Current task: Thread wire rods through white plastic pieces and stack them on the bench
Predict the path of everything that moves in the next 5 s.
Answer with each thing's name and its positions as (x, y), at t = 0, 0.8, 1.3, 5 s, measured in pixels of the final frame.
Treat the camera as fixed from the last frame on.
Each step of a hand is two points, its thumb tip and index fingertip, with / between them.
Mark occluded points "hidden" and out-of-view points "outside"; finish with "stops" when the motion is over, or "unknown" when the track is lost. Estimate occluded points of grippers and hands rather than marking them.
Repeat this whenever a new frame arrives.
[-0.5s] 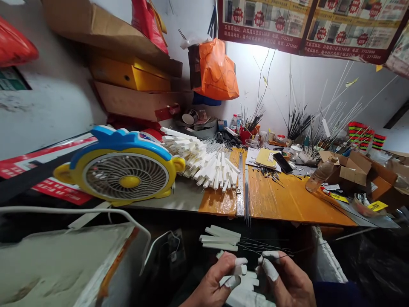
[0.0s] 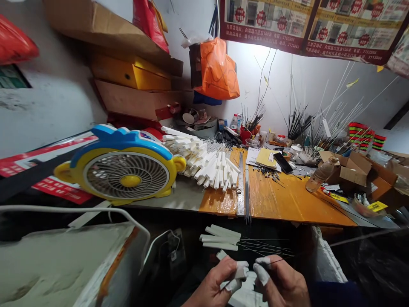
white plastic piece: (240, 272) (241, 267) (232, 237) hidden
thin wire rod: (339, 241) (303, 238) (270, 236) hidden
left hand: (242, 280)/(244, 286) (241, 278)/(243, 286) (222, 247)/(232, 246) unknown
right hand: (254, 267)/(252, 274) (250, 258)/(253, 270) (257, 244)/(263, 256) (260, 207)/(258, 218)

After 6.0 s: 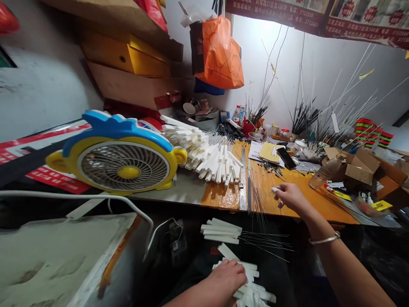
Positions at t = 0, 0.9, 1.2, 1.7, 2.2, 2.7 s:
thin wire rod: hidden (359, 229) (328, 246) (326, 245) (332, 251) (317, 226)
right hand: (272, 187)/(276, 192) (301, 236)/(297, 234) (285, 259)/(280, 254) (277, 260)/(272, 256) (278, 264)/(274, 260) (267, 262)/(262, 268)

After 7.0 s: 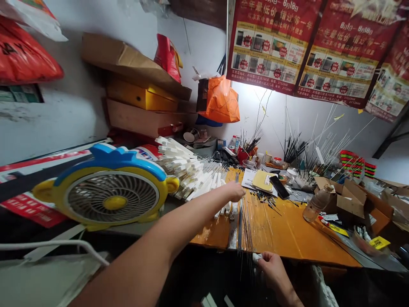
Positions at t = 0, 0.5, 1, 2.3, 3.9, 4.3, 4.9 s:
thin wire rod: hidden hidden (265, 257) hidden hidden hidden (322, 304)
left hand: (243, 200)/(243, 196) (233, 202)/(230, 200) (250, 212)/(252, 216) outside outside outside outside
right hand: (251, 252)/(257, 265) (259, 259)/(267, 268) (265, 268)/(268, 280) unknown

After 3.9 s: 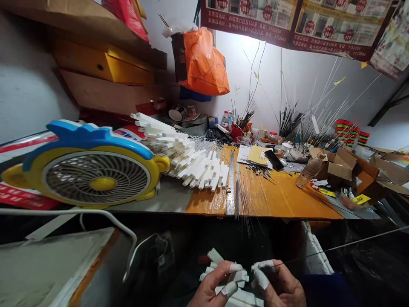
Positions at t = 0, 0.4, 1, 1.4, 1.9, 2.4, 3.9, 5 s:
white plastic piece: (238, 276) (239, 279) (239, 278) (238, 265) (216, 239) stops
thin wire rod: hidden hidden (302, 246) (280, 258) (257, 244) stops
white plastic piece: hidden hidden hidden hidden hidden hidden (239, 287) (221, 240)
thin wire rod: hidden hidden hidden hidden (250, 213) hidden (301, 246) (254, 245)
left hand: (235, 284)/(243, 275) (234, 289)/(244, 280) (236, 282)/(239, 288) (229, 270)/(235, 275) (220, 256)/(230, 257) (226, 275)/(233, 277) (240, 293)/(244, 294) (217, 244)/(227, 244)

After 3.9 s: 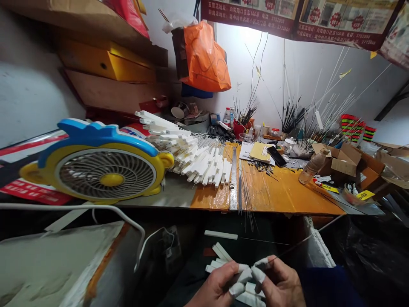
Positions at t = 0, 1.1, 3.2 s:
white plastic piece: (242, 276) (225, 233) (222, 234)
thin wire rod: (304, 240) (257, 239) (265, 241)
left hand: (243, 283)/(247, 283) (221, 237)/(230, 237) (236, 273)/(245, 263)
right hand: (257, 267)/(259, 275) (264, 230)/(264, 232) unknown

